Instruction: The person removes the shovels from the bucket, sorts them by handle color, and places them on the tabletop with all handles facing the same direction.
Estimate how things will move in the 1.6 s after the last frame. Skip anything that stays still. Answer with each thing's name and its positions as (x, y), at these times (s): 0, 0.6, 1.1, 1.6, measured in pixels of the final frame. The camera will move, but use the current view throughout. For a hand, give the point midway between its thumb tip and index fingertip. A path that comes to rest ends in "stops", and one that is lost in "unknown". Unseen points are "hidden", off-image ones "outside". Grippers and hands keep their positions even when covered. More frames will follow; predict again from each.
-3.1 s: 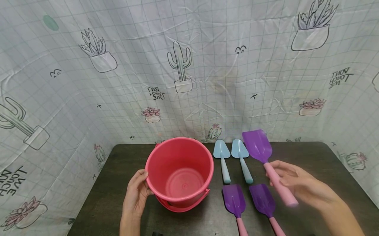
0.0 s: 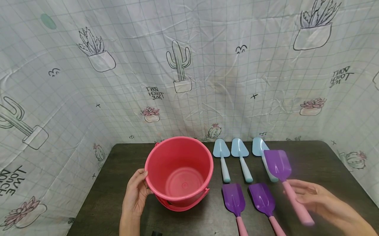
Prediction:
purple shovel with pink handle: (284, 182) (288, 186) (292, 189) (295, 196)

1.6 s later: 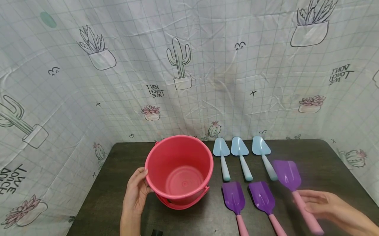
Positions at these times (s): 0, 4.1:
purple shovel with pink handle: (295, 192) (297, 204)
right hand: (307, 197) (313, 203)

